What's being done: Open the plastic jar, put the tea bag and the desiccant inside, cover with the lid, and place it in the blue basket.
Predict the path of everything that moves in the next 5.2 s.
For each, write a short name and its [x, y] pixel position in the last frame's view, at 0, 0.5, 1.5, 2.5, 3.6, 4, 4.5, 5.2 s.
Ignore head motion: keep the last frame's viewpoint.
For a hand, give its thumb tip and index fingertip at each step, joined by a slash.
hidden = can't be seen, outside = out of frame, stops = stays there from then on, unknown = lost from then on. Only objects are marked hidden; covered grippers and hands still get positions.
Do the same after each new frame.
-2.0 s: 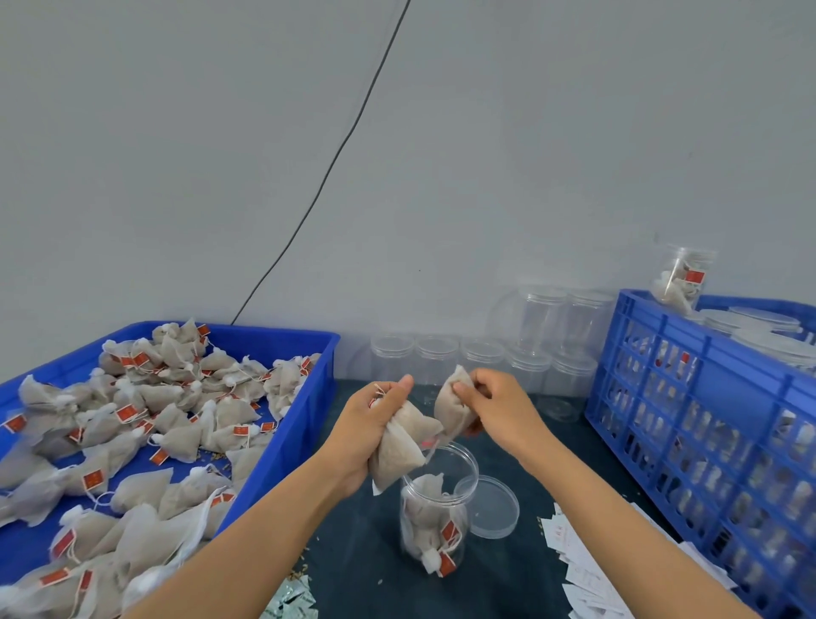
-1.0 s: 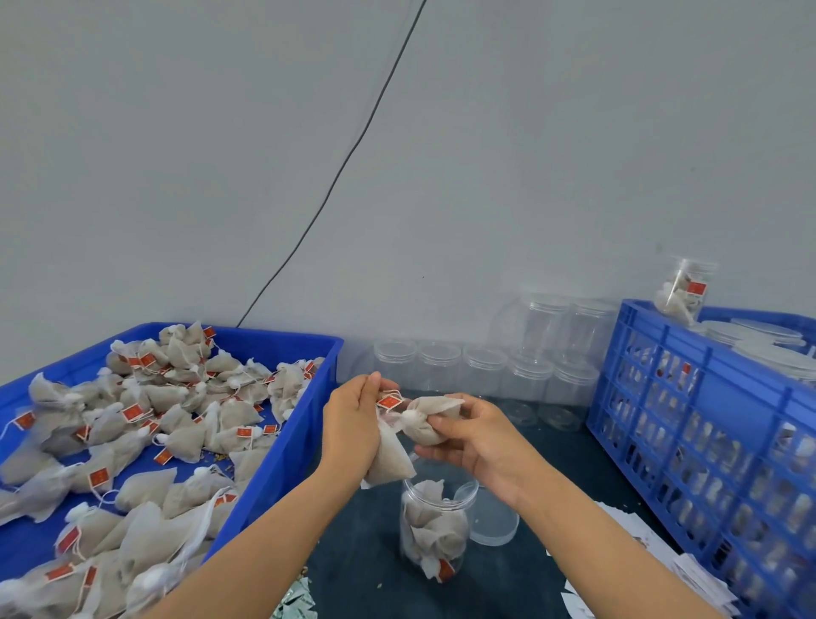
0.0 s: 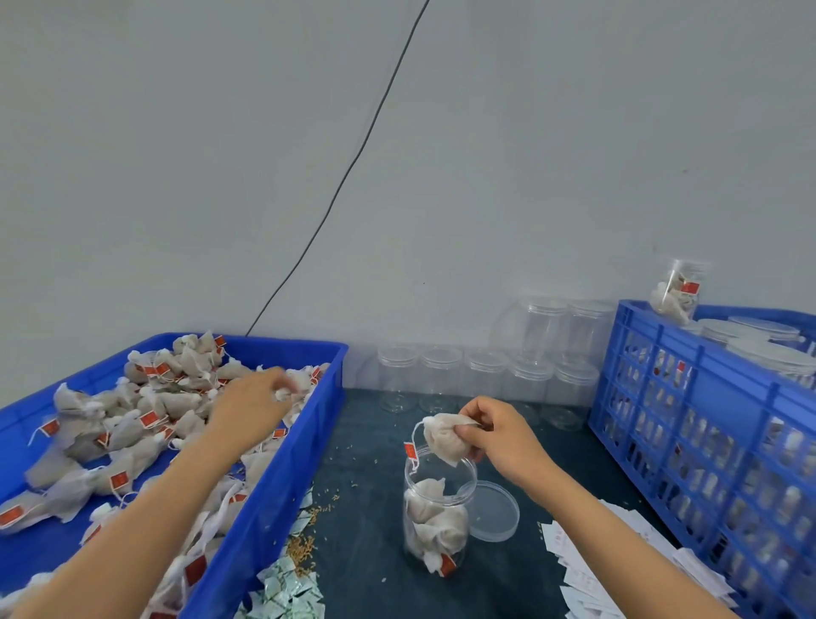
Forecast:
clear plastic jar: [437, 516] [437, 516] [437, 516] [437, 516] [437, 516] [446, 491] stops
tea bag with red tag: [447, 437] [438, 442] [439, 496] [439, 496] [439, 496] hidden hidden hidden
green and white desiccant packet: hidden hidden hidden [339, 532] [408, 506] [428, 498] stops
white paper slip with red print: hidden hidden hidden hidden [563, 524] [560, 480] [517, 454] [450, 480]
left hand: [291, 394]/[296, 390] [439, 441]/[426, 425] [343, 551]/[333, 508] [358, 507]/[335, 500] [452, 468]/[414, 424] [476, 546]/[435, 472] [471, 539]/[429, 471] [477, 540]/[435, 466]
right hand: [458, 425]/[459, 428] [470, 445]/[460, 432] [469, 458]/[444, 457] [588, 519]/[571, 502] [569, 502]/[573, 524] [562, 455]/[565, 471] [522, 438]/[514, 445] [440, 462]/[443, 467]

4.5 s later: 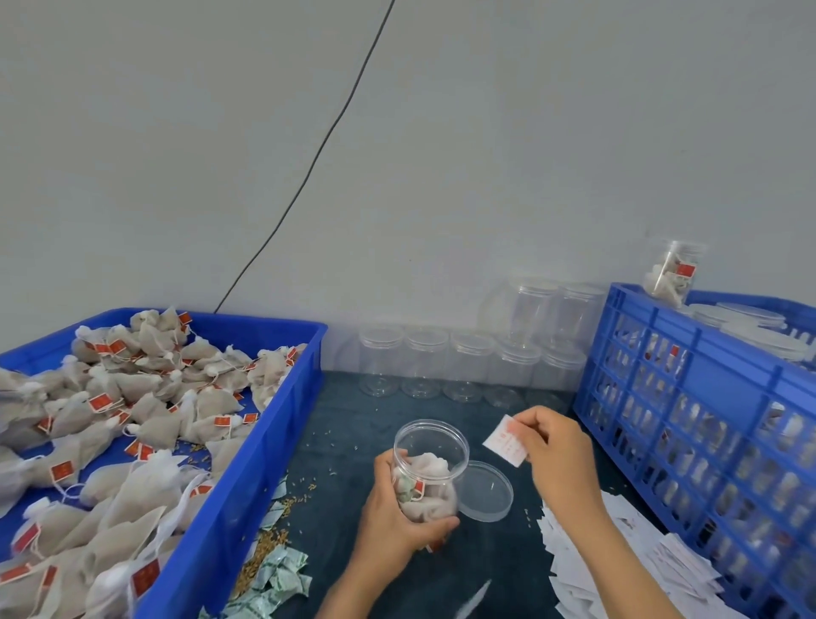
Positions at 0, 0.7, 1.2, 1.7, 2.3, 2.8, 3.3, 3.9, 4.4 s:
clear plastic jar: [427, 479] [432, 478] [427, 474] [422, 467] [447, 488] [451, 472] [440, 495] [426, 472] [438, 484]
clear round jar lid: [483, 491] [483, 491] [483, 491] [479, 491] [481, 472] [506, 469] [482, 486] [479, 463] [489, 477]
green and white desiccant packet: [407, 486] [411, 487] [401, 481] [397, 477] hidden hidden [436, 484] [436, 472] hidden
white paper slip with red print: [509, 440] [438, 468] [425, 470] [422, 467] [456, 497] [477, 489] [463, 502] [460, 479] [475, 498]
left hand: [458, 530]/[414, 458] [465, 531]/[422, 453] [457, 526]/[412, 453] [451, 514]/[404, 445] [457, 530]/[437, 440] [452, 494]/[402, 417] [416, 455]/[449, 509] [413, 459]/[420, 451] [423, 469]/[452, 473]
right hand: [515, 424]/[506, 431] [428, 449]/[431, 455] [486, 416]/[497, 397] [453, 516]/[493, 445] [462, 491]/[483, 429] [466, 478]/[496, 416] [451, 501]/[445, 438] [458, 479]/[466, 416] [464, 477]/[470, 420]

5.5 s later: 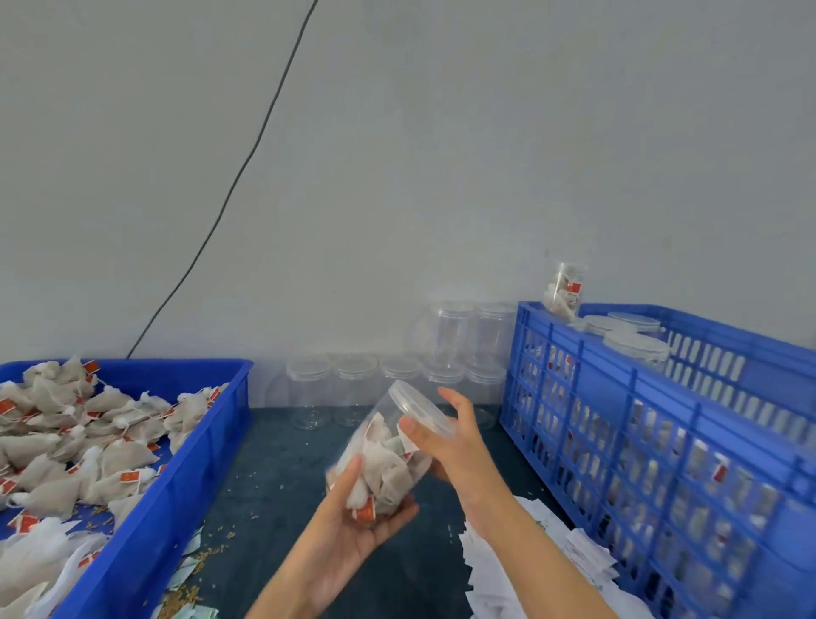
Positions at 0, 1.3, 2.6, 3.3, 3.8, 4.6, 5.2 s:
clear plastic jar: [386, 453] [713, 365] [669, 384] stops
clear round jar lid: [422, 408] [712, 314] [673, 359] stops
clear plastic jar: [310, 393] [310, 393] [310, 393] [310, 393] [310, 392] [349, 405] [386, 496]
clear round jar lid: [309, 368] [309, 368] [309, 368] [309, 368] [308, 368] [354, 380] [390, 466]
left hand: [364, 452]/[392, 451] [651, 336]/[689, 304] [539, 346]/[559, 340] [311, 389]/[316, 372] [325, 401]/[284, 368] [383, 420]/[323, 388] [428, 529]/[389, 463]
right hand: [395, 426]/[431, 380] [688, 338]/[728, 275] [682, 294]/[654, 281] [399, 367]/[385, 358] [323, 398]/[321, 389] [338, 371]/[360, 370] [368, 461]/[382, 442]

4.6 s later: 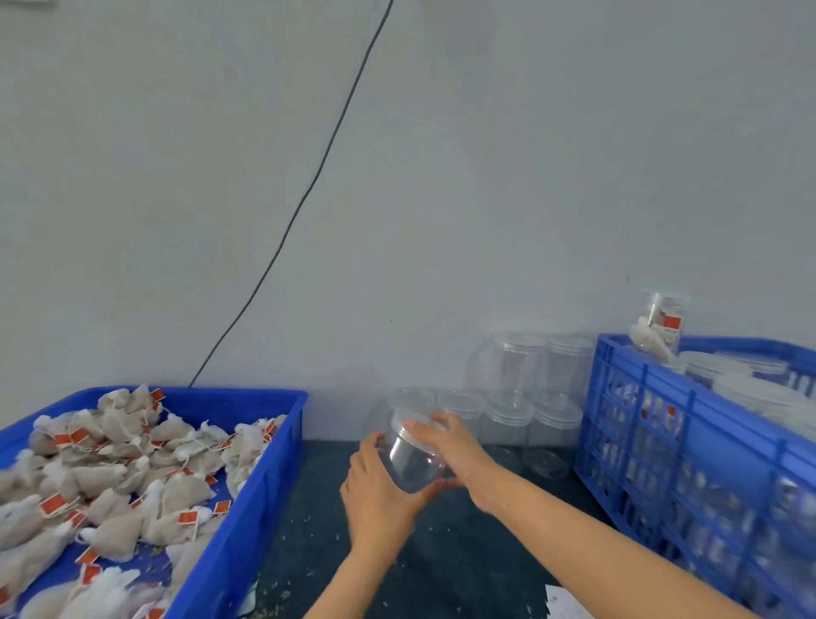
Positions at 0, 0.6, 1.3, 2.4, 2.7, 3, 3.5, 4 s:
clear plastic jar: [412, 454] [461, 578] [472, 581] [477, 588] [472, 588] [457, 580] [477, 591] [457, 575]
clear round jar lid: [418, 428] [462, 535] [493, 564] [496, 565] [489, 573] [471, 558] [496, 568] [498, 546]
left hand: [451, 475]/[383, 432] outside/[462, 533] outside/[468, 547] outside/[471, 557] outside/[474, 538] outside/[467, 539] outside/[478, 553] outside/[456, 542]
right hand: [402, 418]/[422, 413] [438, 530]/[451, 502] [474, 604]/[451, 485] [453, 572]/[464, 514] outside/[449, 537] [528, 597]/[439, 549] [454, 560]/[460, 503] [491, 589]/[454, 508]

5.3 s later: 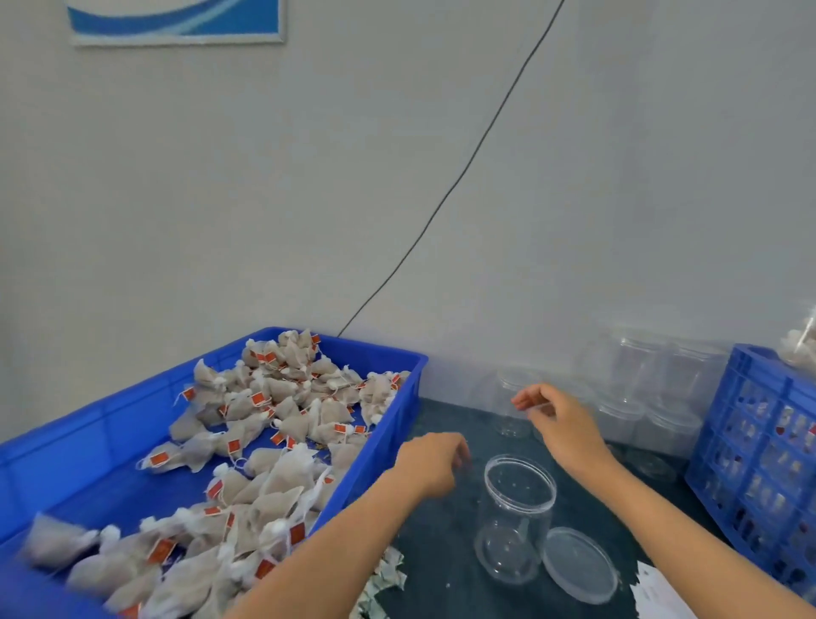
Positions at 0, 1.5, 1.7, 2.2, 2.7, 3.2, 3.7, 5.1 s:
bunch of tea bags: hidden [292, 476] [284, 469] [271, 425] [256, 424] [256, 451] [266, 458] [254, 415]
left hand: [442, 477]/[464, 448] [275, 503]/[292, 464] [287, 481]/[286, 463] [270, 419]/[264, 424] [248, 416]/[234, 407] [253, 423]/[233, 438] [274, 465]/[262, 463] [268, 413]/[244, 407]
right hand: [533, 413]/[513, 408] [333, 457]/[326, 445] [315, 496]/[333, 481] [332, 421]/[322, 421] [319, 443]/[310, 426] [332, 400]/[333, 410] [320, 421]/[328, 425] [326, 410]/[333, 409]

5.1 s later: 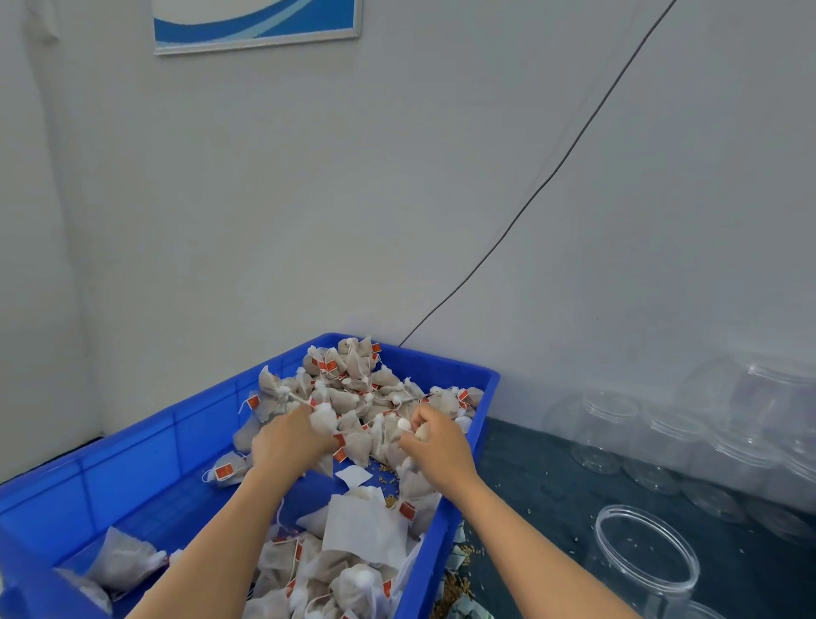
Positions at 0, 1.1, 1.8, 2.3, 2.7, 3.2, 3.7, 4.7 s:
bunch of tea bags: [320, 431] [590, 461] [577, 485] [571, 486] [561, 483] [567, 484] [585, 497] [584, 496]
tea bag with red tag: [400, 440] [678, 483] [654, 616] stops
tea bag with red tag: hidden [728, 505] [706, 539] [713, 508] [681, 513] [659, 495] [627, 594] [627, 594]
tea bag with red tag: hidden [632, 457] [609, 473] [604, 476] [593, 465] [607, 461] [637, 487] [656, 531]
left hand: [336, 431]/[310, 422] [641, 453]/[605, 445] [611, 469]/[584, 459] [608, 470]/[580, 457] [593, 460]/[571, 453] [594, 458]/[582, 473] [617, 481]/[607, 483] [612, 468]/[599, 478]
right hand: [401, 433]/[410, 434] [676, 460]/[677, 467] [679, 488]/[667, 482] [670, 490]/[694, 482] [662, 486]/[688, 486] [671, 471]/[684, 470] [619, 510]/[621, 454] [636, 491]/[646, 498]

